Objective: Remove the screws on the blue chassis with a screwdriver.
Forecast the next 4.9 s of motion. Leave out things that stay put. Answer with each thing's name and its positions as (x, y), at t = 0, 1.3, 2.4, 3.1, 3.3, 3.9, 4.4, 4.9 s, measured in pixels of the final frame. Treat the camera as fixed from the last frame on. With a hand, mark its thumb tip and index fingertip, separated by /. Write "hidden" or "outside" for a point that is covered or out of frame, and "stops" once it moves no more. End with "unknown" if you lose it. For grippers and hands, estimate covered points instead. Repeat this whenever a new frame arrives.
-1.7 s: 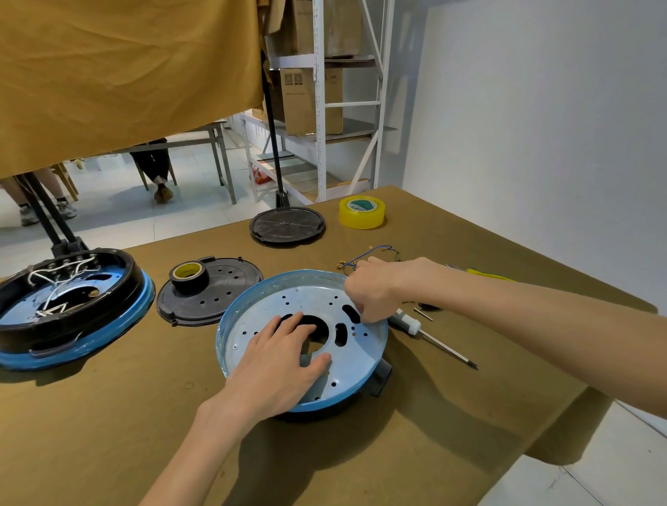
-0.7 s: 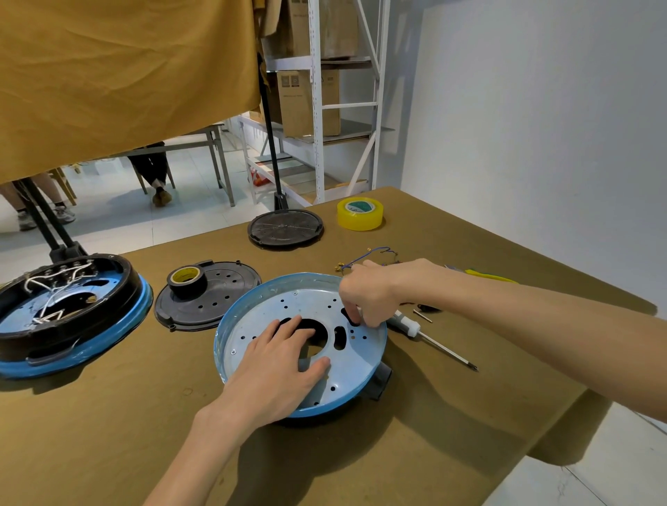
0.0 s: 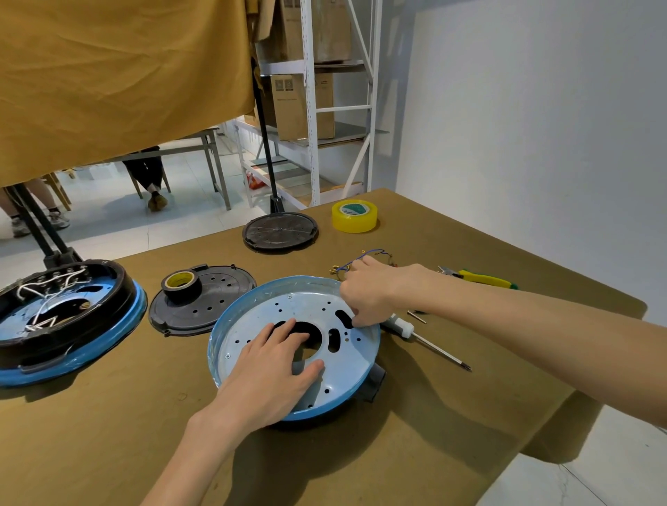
blue round chassis with black base: (294, 347) (294, 347) (294, 347) (294, 347) (294, 347) (298, 349) (277, 317) (260, 290)
thin metal pin: hidden hidden hidden (351, 302) (383, 278) hidden hidden hidden
left hand: (322, 356)/(308, 325) (322, 355)/(309, 326) (322, 356)/(309, 328) (323, 356)/(310, 329) (322, 356)/(308, 329) (353, 376)/(340, 341) (309, 337)/(310, 291) (250, 262)/(270, 271)
right hand: (349, 319)/(359, 304) (358, 313)/(357, 320) (356, 326)/(367, 312) (360, 292)/(363, 296) (396, 282)/(396, 280) (376, 289)/(378, 292) (348, 265)/(338, 287) (315, 245)/(293, 243)

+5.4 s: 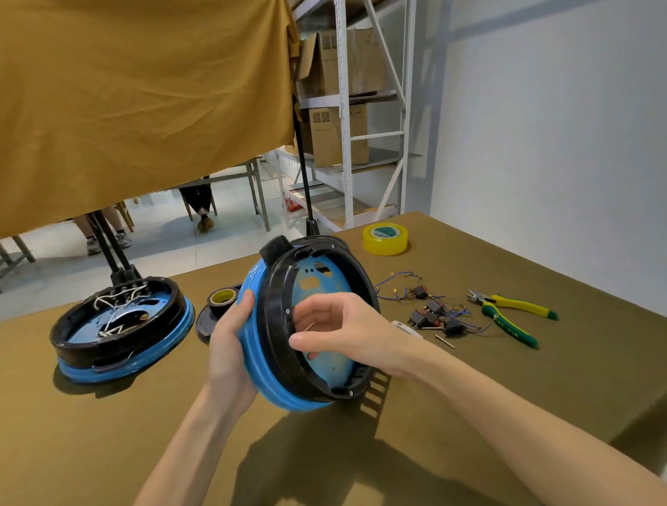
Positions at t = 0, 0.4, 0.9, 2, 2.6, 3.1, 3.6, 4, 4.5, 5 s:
blue round chassis with black base: (308, 322) (289, 315) (322, 335) (321, 341) (323, 339) (325, 338) stops
thin metal pin: (445, 341) hidden hidden (357, 367) (365, 369) hidden hidden hidden hidden hidden
left hand: (250, 294)/(283, 295) (316, 313)/(327, 317) (388, 353)/(386, 333) (357, 399)/(365, 368) (357, 393)/(367, 373) (361, 396)/(369, 379) (356, 389)/(362, 377) (348, 382)/(352, 372) (349, 383)/(353, 369) (355, 389)/(358, 372)
right hand: (295, 338)/(287, 323) (386, 310)/(382, 312) (437, 332)/(441, 330) (354, 362)/(361, 362) (357, 357)/(360, 361) (360, 368)/(360, 371) (357, 362)/(358, 364) (354, 356)/(354, 359) (354, 353)/(356, 356) (354, 361)/(360, 354)

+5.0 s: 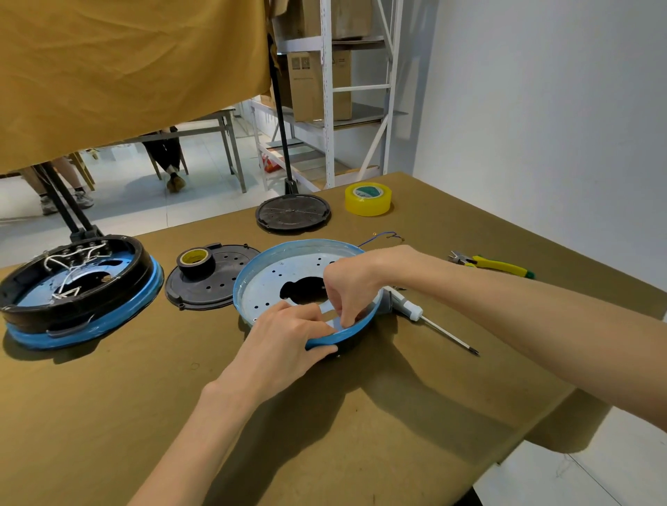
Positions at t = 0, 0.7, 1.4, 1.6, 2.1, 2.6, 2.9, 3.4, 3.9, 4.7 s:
blue round chassis with black base: (307, 295) (301, 287) (302, 286) (302, 287) (303, 286) (300, 293) (306, 318) (318, 320) (337, 350) (348, 356)
thin metal pin: hidden (336, 258) (378, 275) (388, 280) (413, 290) (414, 289) (414, 289) hidden hidden hidden
thin metal pin: hidden (336, 352) (336, 352) (336, 352) (336, 352) hidden hidden hidden (353, 279) (339, 282)
left hand: (336, 349)/(340, 332) (312, 339)/(317, 320) (321, 335)/(314, 325) (321, 335)/(314, 326) (322, 339)/(316, 326) (319, 342)/(316, 332) (333, 299)/(335, 308) (302, 305)/(267, 254) (290, 301)/(278, 305) (287, 294)/(294, 309)
right hand: (336, 321)/(341, 315) (328, 281)/(331, 283) (329, 351)/(342, 336) (331, 342)/(332, 337) (415, 290)/(410, 285) (372, 336)/(372, 337) (388, 333)/(394, 329) (412, 284)/(401, 284) (364, 272)/(350, 277) (350, 274)/(340, 272)

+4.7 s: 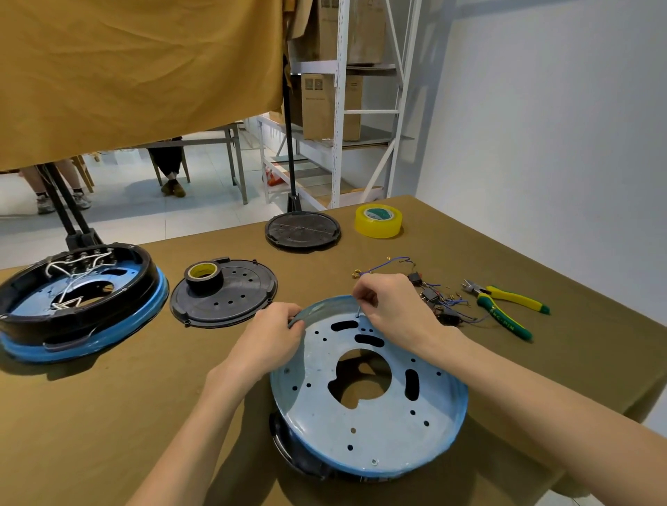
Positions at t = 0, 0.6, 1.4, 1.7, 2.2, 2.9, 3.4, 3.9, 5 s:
blue round chassis with black base: (365, 387) (373, 385) (372, 383) (376, 387) (375, 392) (375, 385) (268, 382) (237, 365) (305, 360)
thin metal pin: (359, 308) (364, 302) (373, 295) hidden hidden hidden hidden hidden (395, 328)
left hand: (302, 317)/(309, 334) (302, 306)/(306, 326) (300, 308)/(302, 329) (304, 311)/(298, 333) (309, 311)/(310, 334) (305, 309)/(311, 330) (233, 313)/(243, 327) (199, 318)/(210, 321) (381, 399)/(375, 348)
right hand: (368, 299)/(358, 296) (363, 302)/(362, 301) (372, 296)/(366, 292) (366, 305)/(359, 304) (364, 306)/(366, 312) (358, 293)/(371, 294) (417, 312)/(418, 312) (386, 340)/(385, 337) (399, 326)/(398, 326)

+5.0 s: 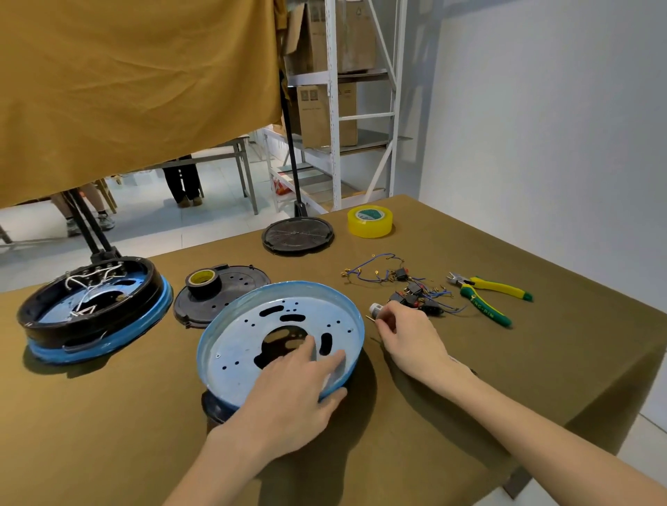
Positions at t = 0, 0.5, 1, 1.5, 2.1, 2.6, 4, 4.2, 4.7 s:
blue round chassis with black base: (281, 349) (287, 302) (284, 322) (293, 307) (307, 338) (310, 352) (307, 292) (308, 260) (345, 320)
thin metal pin: (371, 319) (378, 271) (371, 283) (376, 286) hidden hidden hidden (356, 247) (292, 287)
left hand: (350, 382)/(347, 337) (228, 255)/(260, 252) (214, 284)/(245, 275) (312, 309)/(326, 306) (283, 290)/(271, 272) (295, 281)/(275, 296) (312, 313)/(300, 265) (273, 235)/(263, 217) (293, 291)/(296, 290)
right hand: (377, 318)/(376, 318) (382, 276)/(379, 276) (379, 288)/(370, 283) (385, 289)/(375, 283) (378, 286)/(367, 287) (368, 281)/(355, 282) (381, 285)/(371, 275) (367, 252)/(361, 249) (305, 279)/(296, 279)

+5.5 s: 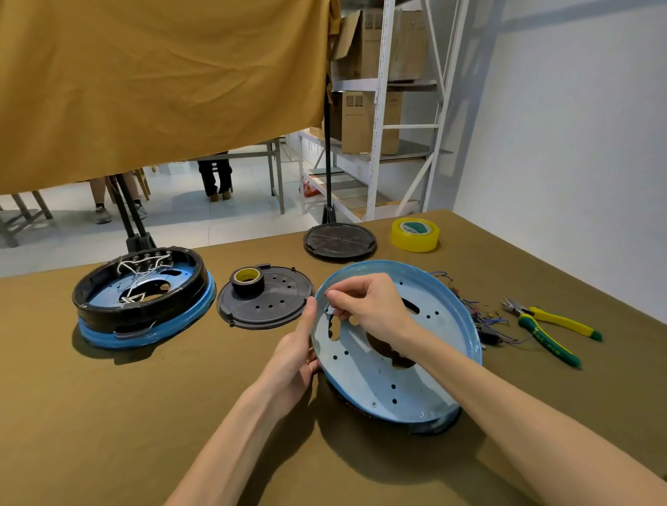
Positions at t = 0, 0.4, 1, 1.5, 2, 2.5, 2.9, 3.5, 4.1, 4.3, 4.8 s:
blue round chassis with black base: (395, 344) (395, 345) (396, 346) (397, 343) (400, 345) (400, 343) (398, 346) (365, 365) (372, 371) (374, 371) (378, 372)
screwdriver with grey and white handle: hidden hidden hidden hidden hidden hidden hidden (480, 389) (357, 335) (332, 337) (338, 336)
left hand: (319, 298)/(339, 317) (321, 301)/(334, 317) (322, 305)/(336, 320) (324, 309)/(340, 323) (321, 311)/(341, 335) (320, 309)/(337, 336) (317, 317)/(337, 342) (294, 341)/(288, 349) (285, 326)/(310, 341) (284, 328)/(306, 351) (287, 331)/(284, 367)
right hand: (331, 292)/(325, 291) (321, 302)/(315, 301) (328, 303)/(324, 309) (325, 306)/(329, 312) (325, 311)/(327, 319) (318, 308)/(337, 321) (324, 305)/(344, 321) (446, 352)/(457, 354) (331, 337)/(355, 331) (314, 340)/(324, 328) (319, 339)/(327, 328)

